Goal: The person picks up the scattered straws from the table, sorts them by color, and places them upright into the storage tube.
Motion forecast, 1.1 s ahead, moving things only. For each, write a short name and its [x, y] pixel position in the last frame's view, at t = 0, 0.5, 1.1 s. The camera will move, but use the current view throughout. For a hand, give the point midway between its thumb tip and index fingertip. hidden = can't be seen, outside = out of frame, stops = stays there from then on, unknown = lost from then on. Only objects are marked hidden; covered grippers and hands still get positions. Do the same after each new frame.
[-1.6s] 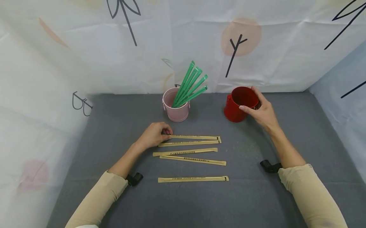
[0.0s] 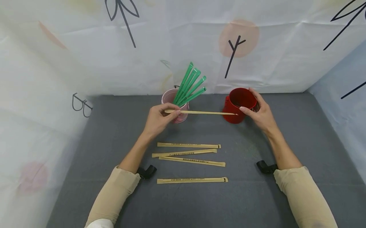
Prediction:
brown paper-wrapped straw: [201, 113] [208, 101] [214, 99]
left hand: [179, 112] [188, 99] [196, 96]

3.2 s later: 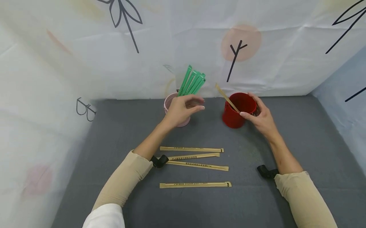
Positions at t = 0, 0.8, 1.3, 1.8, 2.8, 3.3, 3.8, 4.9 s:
brown paper-wrapped straw: [192, 149] [192, 149] [192, 149] [192, 149] [191, 132] [194, 118] [202, 105] [223, 102]
left hand: [203, 105] [183, 131] [173, 143] [171, 149] [171, 132] [171, 119] [179, 105] [208, 98]

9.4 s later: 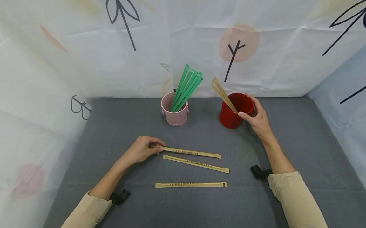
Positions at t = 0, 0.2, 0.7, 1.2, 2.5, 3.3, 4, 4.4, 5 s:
brown paper-wrapped straw: [187, 152] [189, 148] [193, 136] [198, 118] [219, 102] [226, 99] stops
left hand: [163, 149] [163, 146] [164, 134] [166, 120] [199, 95] [218, 87] [208, 106] [197, 123] [182, 146]

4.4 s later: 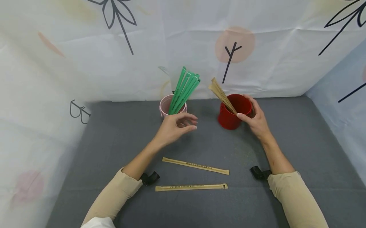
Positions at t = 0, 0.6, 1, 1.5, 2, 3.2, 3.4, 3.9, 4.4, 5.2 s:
brown paper-wrapped straw: [196, 166] [196, 166] [196, 166] [196, 166] [193, 169] [197, 134] [198, 125] [202, 108] [215, 105] [223, 101]
left hand: [196, 124] [181, 149] [177, 161] [176, 163] [176, 159] [177, 130] [179, 124] [185, 108] [201, 102] [220, 97]

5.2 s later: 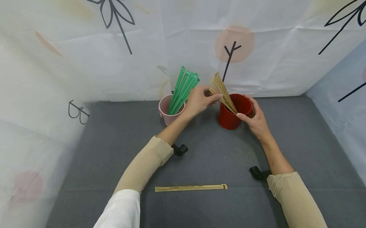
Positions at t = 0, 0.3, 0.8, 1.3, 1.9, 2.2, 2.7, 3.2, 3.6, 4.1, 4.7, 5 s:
brown paper-wrapped straw: [191, 188] [191, 188] [191, 188] [191, 188] [191, 188] [191, 188] [193, 188] [194, 187] [196, 171] [205, 141] [201, 104] [209, 102]
left hand: [220, 97] [218, 98] [205, 114] [189, 145] [176, 172] [174, 184] [173, 188] [175, 182] [176, 170] [180, 140] [185, 104] [196, 98]

